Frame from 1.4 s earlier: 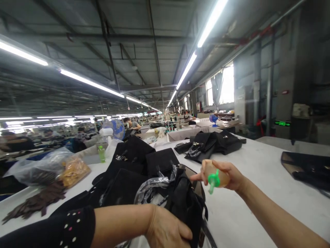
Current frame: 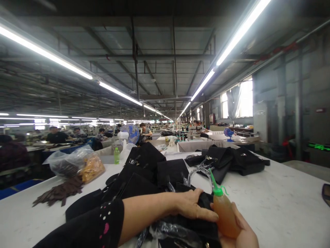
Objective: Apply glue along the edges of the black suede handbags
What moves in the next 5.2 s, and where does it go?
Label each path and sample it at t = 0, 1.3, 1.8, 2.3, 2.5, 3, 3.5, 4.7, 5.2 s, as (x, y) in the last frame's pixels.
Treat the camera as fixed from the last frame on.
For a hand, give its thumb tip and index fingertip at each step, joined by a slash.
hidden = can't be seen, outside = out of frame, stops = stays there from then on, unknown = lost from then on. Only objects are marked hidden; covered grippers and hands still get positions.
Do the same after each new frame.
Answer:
glue squeeze bottle with green nozzle: (224, 212) (230, 205) outside outside outside outside outside outside outside
black suede handbag with wrapped handles: (188, 227) (195, 239) (202, 237) outside outside outside outside outside outside
left hand: (218, 224)/(203, 191) (215, 220)/(209, 204) (212, 222)/(210, 215) (211, 227)/(215, 224) (217, 240)/(216, 234) outside/(222, 246) outside/(222, 247) outside/(223, 247) outside
right hand: (227, 202)/(218, 199) (232, 195)/(226, 190) unknown

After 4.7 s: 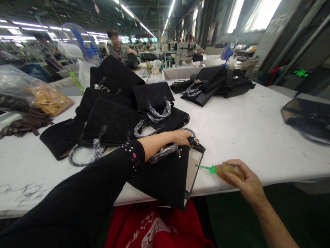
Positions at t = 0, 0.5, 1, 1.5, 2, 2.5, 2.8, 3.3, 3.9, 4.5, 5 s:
glue squeeze bottle with green nozzle: (228, 172) (228, 184) (230, 185) (229, 195) (228, 207) (227, 206) (226, 205) (229, 214) (228, 209) (229, 180) (231, 178)
black suede handbag with wrapped handles: (168, 174) (168, 175) (168, 175) (167, 175) (166, 172) (166, 174) (166, 174) (165, 173) (165, 172) (172, 152) (172, 167)
left hand: (192, 148)/(192, 145) (192, 148)/(192, 146) (192, 148)/(192, 146) (192, 148)/(192, 146) (192, 148)/(191, 145) (192, 148)/(191, 145) (192, 148)/(190, 145) (192, 148)/(190, 145) (192, 146)/(191, 142) (197, 136)/(197, 135) (187, 163)/(192, 158)
right hand: (227, 171)/(228, 165) (226, 181)/(225, 173) (227, 185)/(226, 176) (225, 200)/(225, 187) (225, 203)/(223, 195) (224, 200)/(222, 195) (224, 199)/(221, 195) (224, 205)/(220, 200) (223, 202)/(223, 196) (226, 180)/(229, 172) (228, 174)/(229, 168)

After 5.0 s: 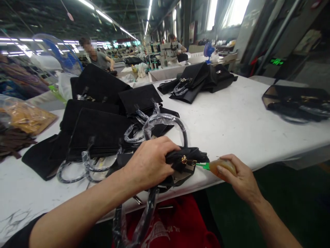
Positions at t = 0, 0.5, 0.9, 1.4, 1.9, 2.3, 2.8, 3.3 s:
glue squeeze bottle with green nozzle: (222, 167) (223, 173) (222, 172) (223, 176) (226, 183) (223, 184) (227, 188) (231, 193)
black suede handbag with wrapped handles: (162, 167) (161, 170) (158, 175) (156, 177) (157, 178) (157, 182) stops
left hand: (176, 161)/(181, 156) (173, 164)/(180, 158) (172, 169)/(177, 163) (169, 172)/(175, 165) (166, 173)/(173, 166) (166, 178)/(173, 169) stops
right hand: (219, 165)/(219, 159) (220, 170)/(220, 165) (221, 173)/(221, 166) (222, 176)/(222, 168) (223, 181)/(223, 172) (221, 182)/(222, 175) (222, 183)/(223, 175) (225, 189)/(225, 180)

